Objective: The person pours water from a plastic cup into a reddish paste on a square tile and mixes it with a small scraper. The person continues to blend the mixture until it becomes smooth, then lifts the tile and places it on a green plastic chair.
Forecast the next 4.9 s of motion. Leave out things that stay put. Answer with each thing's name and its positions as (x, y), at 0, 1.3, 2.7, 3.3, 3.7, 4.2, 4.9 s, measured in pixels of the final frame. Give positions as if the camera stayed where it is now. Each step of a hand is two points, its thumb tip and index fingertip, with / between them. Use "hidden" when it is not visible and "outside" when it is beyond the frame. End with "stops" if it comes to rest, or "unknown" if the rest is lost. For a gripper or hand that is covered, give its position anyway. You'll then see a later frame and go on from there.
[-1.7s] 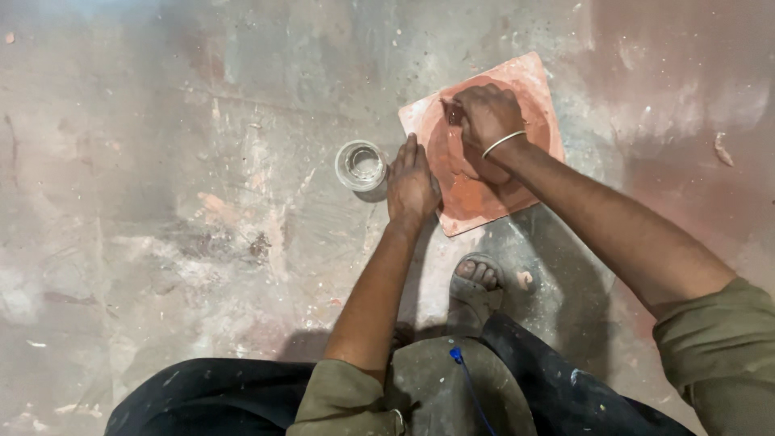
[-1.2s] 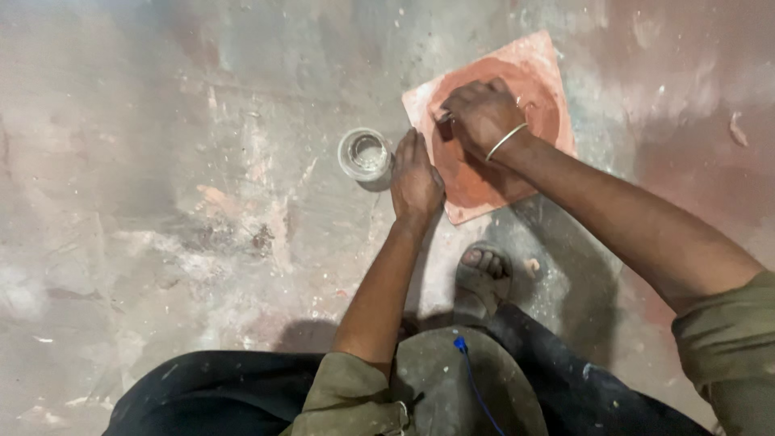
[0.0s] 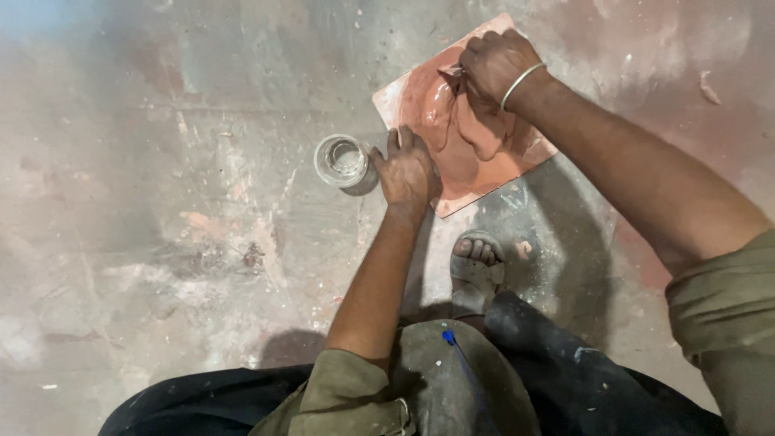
small blue-handled scraper: (455, 76) (497, 116) (447, 112) (461, 160) (469, 129) (525, 122) (517, 96)
left hand: (423, 161)/(413, 136) (419, 158)/(414, 137) (413, 168)/(410, 131) (409, 150)/(409, 125) (413, 151)/(415, 137) stops
right hand: (478, 89)/(480, 70) (503, 99)/(504, 83) (457, 108)/(457, 104) (458, 210)/(458, 204) (481, 121)/(486, 116) (523, 116)/(527, 113) (513, 102)/(510, 92)

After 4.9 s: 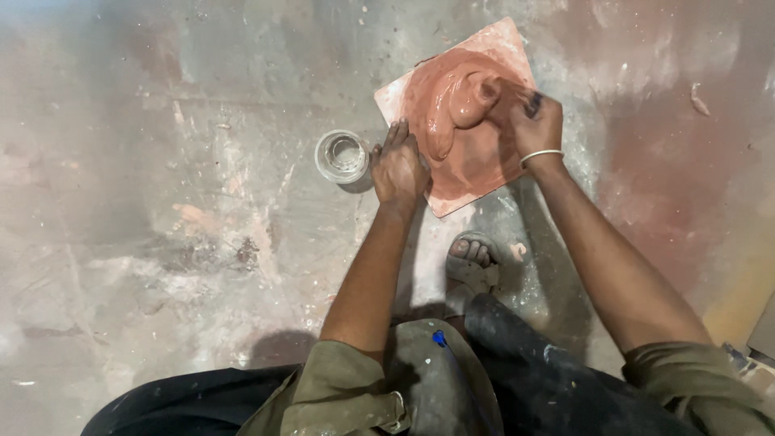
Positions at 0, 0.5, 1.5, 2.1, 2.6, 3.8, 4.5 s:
small blue-handled scraper: (515, 101) (461, 106) (456, 111) (518, 139) (488, 145) (436, 121) (480, 99)
left hand: (415, 156)/(412, 136) (416, 162)/(410, 139) (415, 165)/(414, 135) (420, 171)/(416, 131) (420, 171)/(415, 133) (404, 157)/(401, 131) (421, 170)/(416, 132)
right hand: (510, 107)/(508, 96) (477, 110)/(475, 102) (473, 161)/(481, 153) (514, 136)/(524, 135) (493, 132)/(496, 127) (448, 129)/(443, 126) (482, 101)/(497, 96)

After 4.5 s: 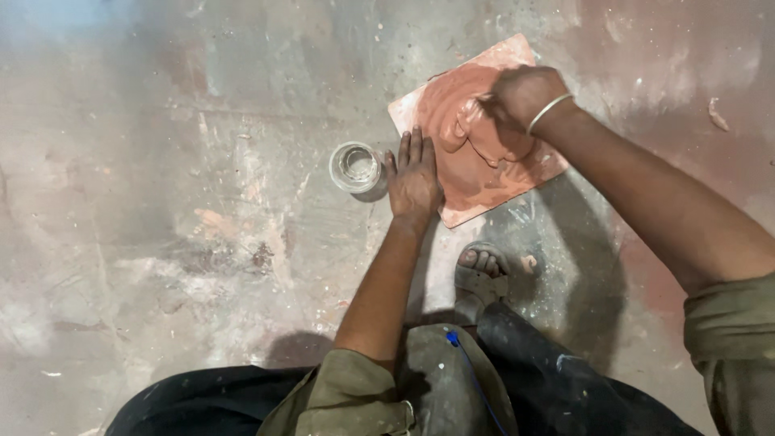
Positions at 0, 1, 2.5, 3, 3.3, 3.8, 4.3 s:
small blue-handled scraper: (490, 104) (474, 156) (508, 180) (479, 154) (491, 106) (510, 86) (467, 133)
left hand: (430, 175)/(426, 137) (433, 183)/(427, 135) (435, 181)/(429, 132) (434, 187)/(429, 131) (433, 182)/(430, 131) (432, 182)/(430, 130) (427, 173)/(413, 119)
right hand: (492, 106)/(507, 102) (486, 158)/(482, 145) (497, 190)/(509, 187) (484, 157)/(478, 139) (494, 124)/(489, 121) (512, 83)/(509, 73) (484, 154)/(495, 154)

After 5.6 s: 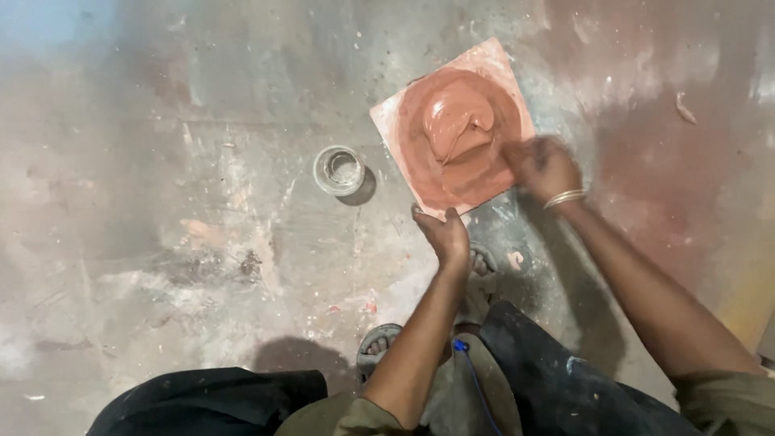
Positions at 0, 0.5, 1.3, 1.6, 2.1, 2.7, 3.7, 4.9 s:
square tile with reddish paste: (458, 131) (468, 128) outside outside outside outside hidden hidden
small blue-handled scraper: (521, 159) (578, 135) (703, 4) outside outside hidden hidden hidden
left hand: (449, 205)/(411, 202) (469, 191)/(462, 174) outside outside outside unknown
right hand: (518, 155)/(531, 153) (592, 131)/(583, 127) (706, 24)/(694, 8) outside outside unknown

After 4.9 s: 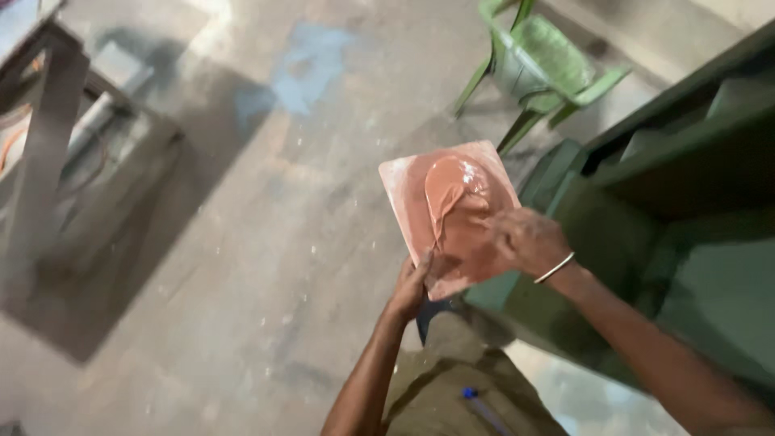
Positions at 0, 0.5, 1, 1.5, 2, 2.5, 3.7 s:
square tile with reddish paste: (453, 218) (556, 264) (579, 289) (590, 296) (604, 300) (615, 307) outside
small blue-handled scraper: (482, 234) (544, 287) (596, 320) (603, 316) (613, 316) (631, 343) outside
left hand: (426, 254)/(441, 254) (511, 279)/(525, 288) (549, 299)/(557, 302) (561, 305)/(566, 306) (554, 312)/(545, 309) (564, 313)/(562, 307) outside
right hand: (493, 245)/(481, 228) (567, 292)/(559, 276) (604, 331)/(595, 312) (613, 327)/(613, 314) (611, 334)/(614, 313) (633, 349)/(641, 346) outside

